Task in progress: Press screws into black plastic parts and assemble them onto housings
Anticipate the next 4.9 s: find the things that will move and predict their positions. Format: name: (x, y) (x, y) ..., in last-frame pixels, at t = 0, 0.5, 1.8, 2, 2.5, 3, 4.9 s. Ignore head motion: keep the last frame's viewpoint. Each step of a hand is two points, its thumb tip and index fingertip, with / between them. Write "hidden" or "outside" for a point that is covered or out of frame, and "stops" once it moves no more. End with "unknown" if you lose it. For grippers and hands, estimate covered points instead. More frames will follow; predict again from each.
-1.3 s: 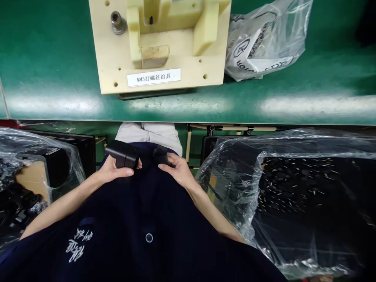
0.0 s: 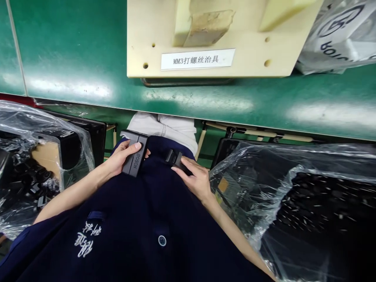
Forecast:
black plastic housing: (135, 153) (136, 155) (137, 160) (137, 161) (131, 150) (132, 152) (327, 122)
black plastic bracket: (175, 159) (164, 155) (154, 151) (150, 150) (147, 159) (143, 172) (333, 185)
left hand: (143, 141)/(145, 149) (142, 139)/(145, 149) (144, 138)/(145, 154) (143, 138)/(145, 155) (135, 136)/(134, 149) (139, 134)/(137, 150) (220, 157)/(222, 100)
right hand: (173, 165)/(173, 160) (164, 162)/(162, 156) (165, 155)/(163, 159) (162, 150)/(160, 155) (147, 167)/(153, 165) (139, 174)/(151, 174) unknown

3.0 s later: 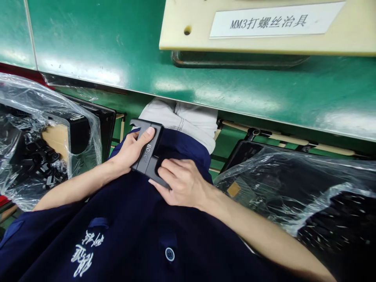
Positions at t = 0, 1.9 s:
left hand: (158, 126)/(152, 144) (297, 172)/(322, 83)

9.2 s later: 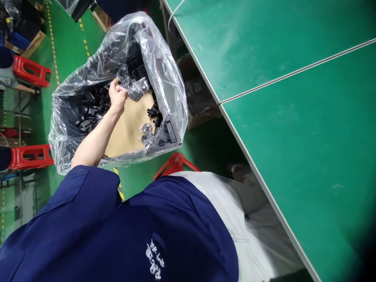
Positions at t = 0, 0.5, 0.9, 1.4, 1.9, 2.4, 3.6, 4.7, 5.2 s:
bunch of clear plastic wrappers: (135, 88) (128, 90) (138, 143) (152, 214) (142, 168) (130, 121) (188, 214) (152, 197) (157, 199)
black part in clear bag: (147, 133) (147, 133) (147, 133) (149, 141) (133, 133) (127, 130) hidden hidden hidden
black part in clear bag: hidden hidden hidden hidden hidden hidden hidden (145, 104) (133, 110)
left hand: (127, 90)/(119, 79) (118, 95)/(103, 74) (160, 216)/(178, 226) (147, 136)/(156, 132) (132, 133)/(131, 118) (134, 139)/(137, 124) (132, 98)/(128, 87) (143, 110)/(144, 93) (140, 100)/(138, 97)

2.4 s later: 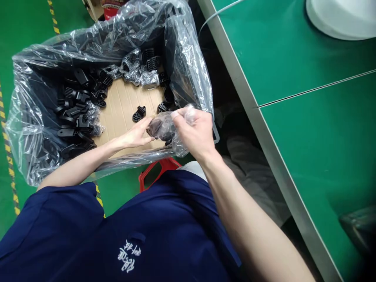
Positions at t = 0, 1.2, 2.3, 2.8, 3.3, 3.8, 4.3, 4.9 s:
bunch of clear plastic wrappers: (187, 116) (249, 217) (186, 202) (200, 204) (175, 155) (151, 160) (168, 164) (164, 153)
black part in clear bag: hidden hidden (159, 98) (147, 103) (156, 135) hidden hidden hidden
black part in clear bag: hidden hidden hidden hidden (140, 87) (140, 87) (145, 82) (152, 126)
left hand: (156, 138)/(159, 120) (143, 87)/(138, 72) (156, 104)/(159, 84) (158, 92)/(154, 87) (144, 124)/(140, 113) (132, 101)/(130, 90) (139, 80)/(135, 68) (152, 109)/(157, 97)
right hand: (174, 112)/(174, 124) (252, 185)/(254, 208) (187, 194)/(179, 192) (201, 189)/(190, 182) (166, 148)/(157, 137) (146, 159)/(146, 165) (168, 142)/(165, 138) (163, 128)/(161, 128)

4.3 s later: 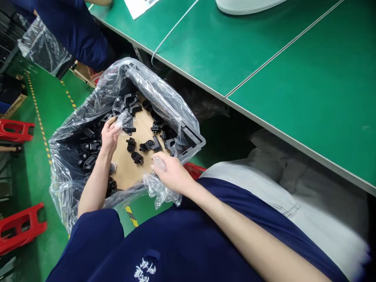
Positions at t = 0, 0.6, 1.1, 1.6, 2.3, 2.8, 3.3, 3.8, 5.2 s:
bunch of clear plastic wrappers: (160, 185) (153, 175) (147, 170) (167, 187) (163, 177) (159, 176) (176, 171) (166, 163) (158, 169)
black part in clear bag: (126, 123) (137, 155) hidden hidden hidden hidden hidden hidden hidden
black part in clear bag: hidden hidden (125, 116) (128, 116) (137, 147) (142, 146) (139, 143) (140, 149) hidden
left hand: (120, 124)/(116, 118) (131, 143)/(133, 132) (128, 121)/(125, 116) (126, 114)/(122, 107) (128, 132)/(126, 121) (128, 133)/(127, 125) (128, 129)/(129, 128) (136, 136)/(138, 135) (129, 103)/(126, 100)
right hand: (153, 164)/(150, 161) (144, 155)/(143, 154) (150, 172)/(142, 170) (166, 164)/(157, 159) (147, 149)/(142, 138) (158, 142)/(164, 151) (178, 140)/(180, 147) (154, 157)/(146, 155) (150, 158)/(152, 159)

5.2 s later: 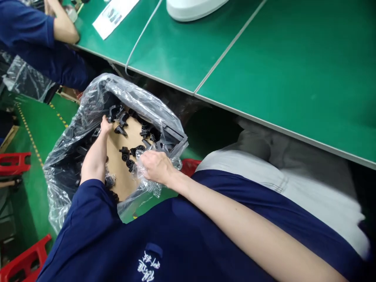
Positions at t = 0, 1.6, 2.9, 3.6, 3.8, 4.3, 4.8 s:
bunch of clear plastic wrappers: (150, 172) hidden (154, 172) (165, 175) (155, 187) (162, 163) (155, 165)
black part in clear bag: (112, 116) (118, 160) hidden hidden hidden hidden hidden
small clear plastic bag: hidden hidden (107, 181) (95, 162) (128, 164) hidden hidden
black part in clear bag: hidden hidden hidden hidden hidden (104, 177) (105, 161)
left hand: (114, 115)/(111, 112) (122, 158)/(119, 154) (105, 167)/(100, 160) (87, 158)/(82, 153) (111, 160)/(104, 146) (104, 162)/(98, 155) (94, 156)/(82, 154)

